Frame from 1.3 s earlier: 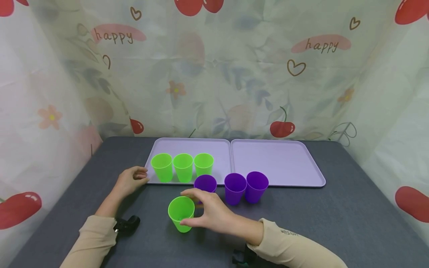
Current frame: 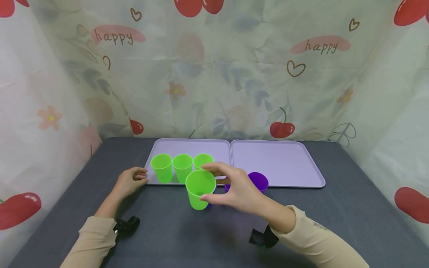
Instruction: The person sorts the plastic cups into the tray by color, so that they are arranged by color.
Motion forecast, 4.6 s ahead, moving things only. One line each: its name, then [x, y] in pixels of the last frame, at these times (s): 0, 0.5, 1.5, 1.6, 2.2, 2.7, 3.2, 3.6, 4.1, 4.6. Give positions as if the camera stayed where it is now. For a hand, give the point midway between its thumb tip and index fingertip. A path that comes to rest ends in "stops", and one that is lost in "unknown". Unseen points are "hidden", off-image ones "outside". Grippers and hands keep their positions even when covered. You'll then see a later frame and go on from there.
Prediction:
green plastic cup: [200, 189] [213, 172] [234, 151] [236, 149] [236, 148] [233, 149] [229, 153] [227, 156] [226, 161] [224, 167]
right hand: [202, 181] [216, 164] [237, 144] [238, 143] [237, 141] [235, 142] [231, 144] [227, 147] [225, 151] [223, 157]

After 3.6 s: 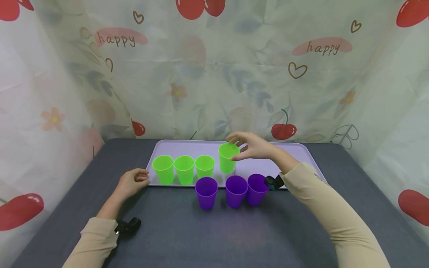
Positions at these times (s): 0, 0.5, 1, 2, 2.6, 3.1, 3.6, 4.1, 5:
green plastic cup: [229, 158] [227, 163] [225, 168] stops
left hand: [152, 176] [152, 176] [152, 175] [152, 176] [152, 176] [152, 176] [152, 176] [152, 176] [167, 163]
right hand: [228, 149] [227, 153] [225, 159] [224, 162] [227, 154] [251, 154] [295, 166] [313, 179] [314, 181]

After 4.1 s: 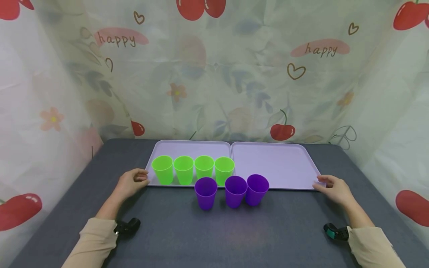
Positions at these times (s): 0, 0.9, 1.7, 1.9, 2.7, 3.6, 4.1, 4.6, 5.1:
purple plastic cup: [206, 193] [206, 193] [206, 191] [206, 191] [203, 179] [218, 151] [237, 146] [246, 155] [246, 164]
left hand: [151, 176] [166, 163] [208, 184] [208, 184] [205, 172] [218, 148] [237, 144] [246, 152] [246, 161]

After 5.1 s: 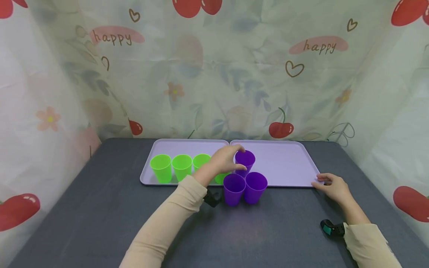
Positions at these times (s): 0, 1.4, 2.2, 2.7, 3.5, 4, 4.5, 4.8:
purple plastic cup: [234, 190] [234, 190] [234, 190] [234, 189] [233, 189] [230, 184] [231, 168] [232, 162]
left hand: [244, 160] [233, 161] [231, 182] [236, 182] [236, 182] [234, 178] [234, 163] [235, 157]

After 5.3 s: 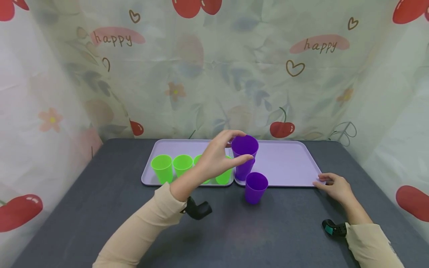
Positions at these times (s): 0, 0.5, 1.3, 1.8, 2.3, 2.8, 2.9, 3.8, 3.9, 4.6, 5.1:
purple plastic cup: [245, 151] [257, 149] [270, 157] [269, 161] [267, 165] stops
left hand: [247, 147] [259, 143] [271, 152] [269, 157] [267, 161] [266, 160] [266, 159] [250, 176] [249, 177] [256, 182] [258, 181]

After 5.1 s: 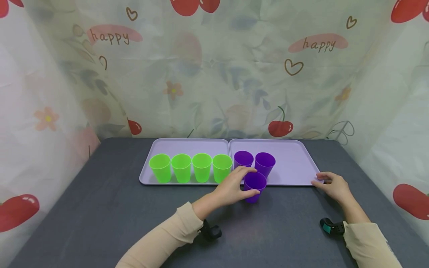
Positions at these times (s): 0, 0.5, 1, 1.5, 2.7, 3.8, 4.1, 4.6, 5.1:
purple plastic cup: [255, 187] [255, 187] [256, 185] [259, 182] [278, 172] [287, 164] [288, 166] [284, 168] [284, 168]
left hand: [256, 180] [256, 180] [257, 178] [260, 176] [279, 167] [286, 159] [288, 161] [284, 162] [282, 161]

